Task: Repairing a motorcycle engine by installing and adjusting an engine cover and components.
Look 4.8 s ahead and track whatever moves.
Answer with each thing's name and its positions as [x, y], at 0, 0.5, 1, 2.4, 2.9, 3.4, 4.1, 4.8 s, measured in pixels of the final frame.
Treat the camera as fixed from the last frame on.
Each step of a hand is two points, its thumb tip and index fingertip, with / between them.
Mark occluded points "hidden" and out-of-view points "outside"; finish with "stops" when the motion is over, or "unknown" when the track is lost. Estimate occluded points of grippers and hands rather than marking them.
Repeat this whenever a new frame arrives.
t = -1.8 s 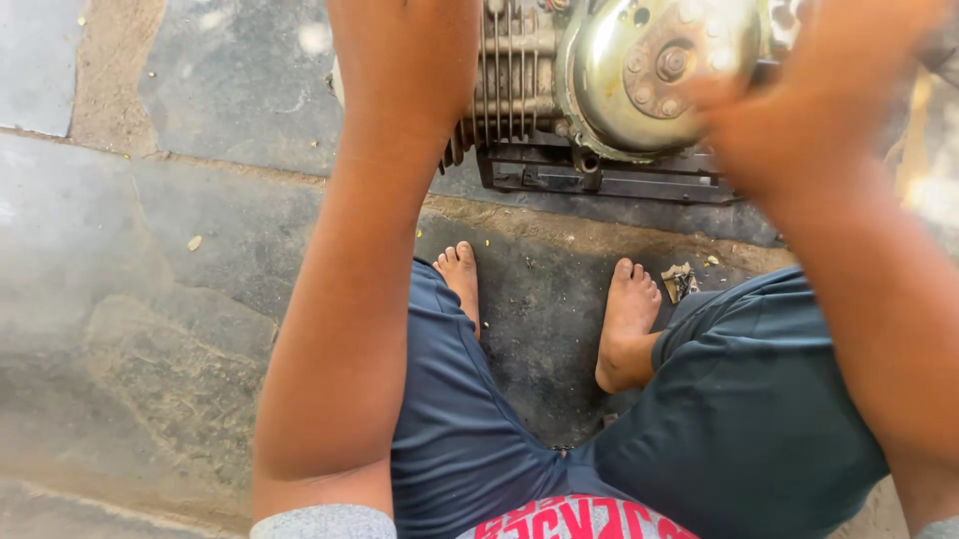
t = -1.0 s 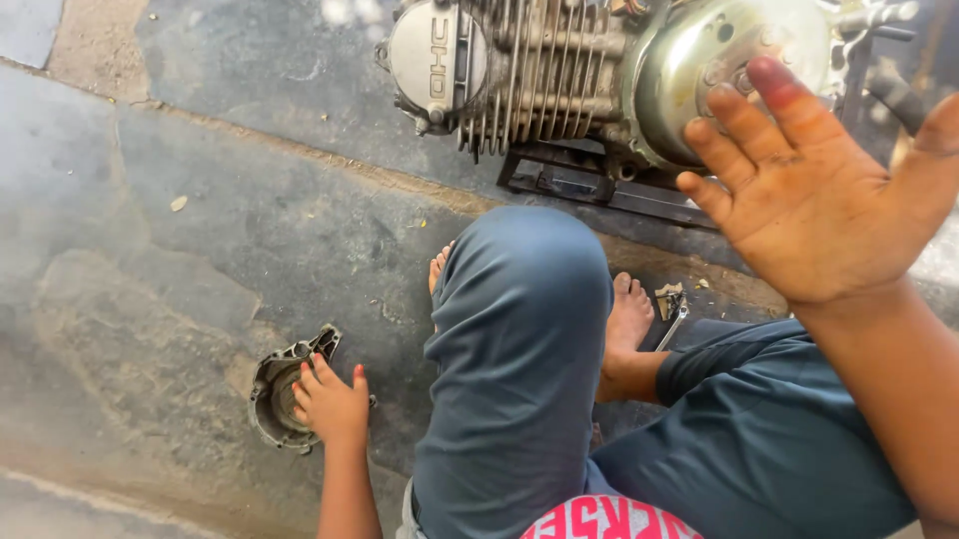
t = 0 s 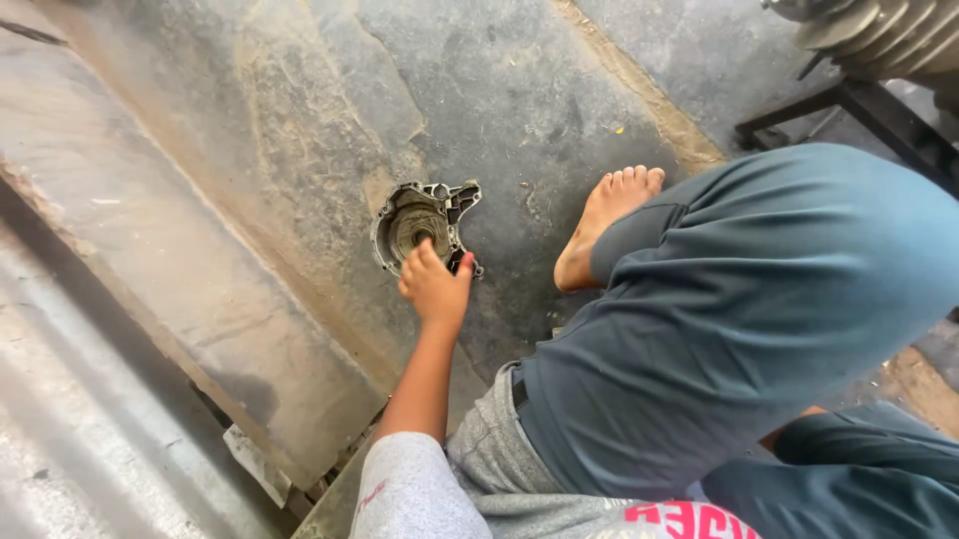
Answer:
silver engine side cover: [423, 229] [429, 234] [445, 176] hidden hidden hidden hidden outside
left hand: [466, 254]/[420, 242] [403, 257]/[414, 261] [427, 217]/[412, 209] unknown

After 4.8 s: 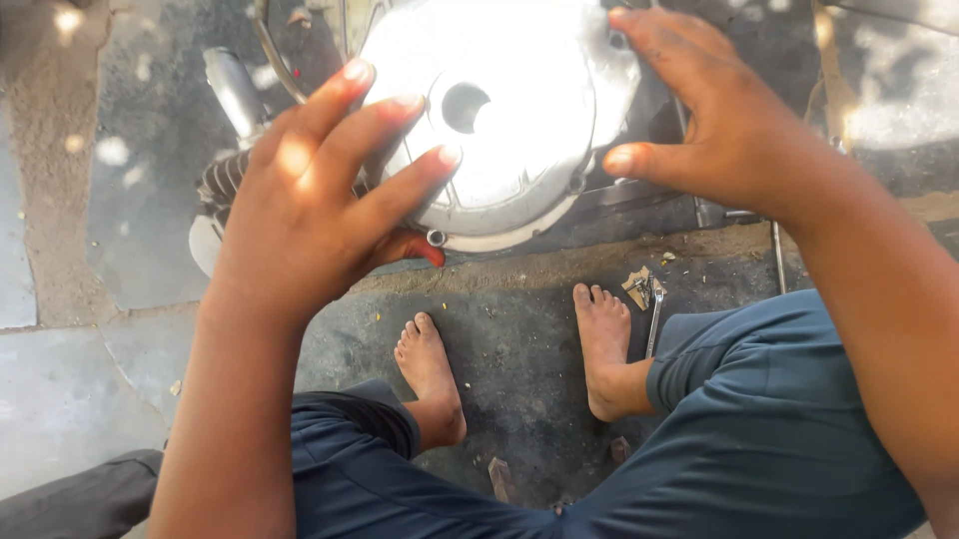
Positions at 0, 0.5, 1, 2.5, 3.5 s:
silver engine side cover: [487, 117] [467, 102] [466, 118] [457, 142] [443, 179]
left hand: [426, 252]/[444, 168] [427, 274]/[332, 70] [431, 257]/[356, 95] [413, 262]/[385, 115] [377, 266]/[274, 76]
right hand: [617, 170]/[621, 20] [584, 166]/[607, 14] [575, 192]/[607, 39] [550, 211]/[583, 78] [524, 217]/outside

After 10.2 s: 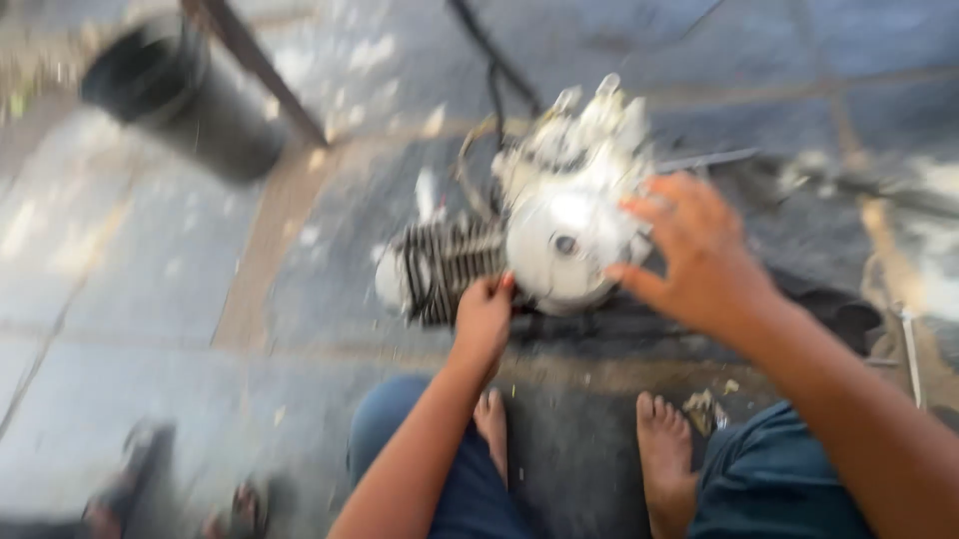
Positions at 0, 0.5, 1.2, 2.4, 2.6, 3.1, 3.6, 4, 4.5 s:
left hand: [511, 274]/[514, 284] [501, 265]/[507, 270] [480, 243]/[494, 298] [486, 253]/[501, 287] [495, 249]/[509, 289] [511, 244]/[512, 281] [526, 234]/[513, 225] [542, 258]/[508, 260] [424, 300]/[422, 270]
right hand: [617, 272]/[630, 202] [634, 205]/[653, 152] [664, 127]/[674, 101] [636, 185]/[645, 159] [631, 205]/[637, 176] [628, 210]/[638, 176] unknown

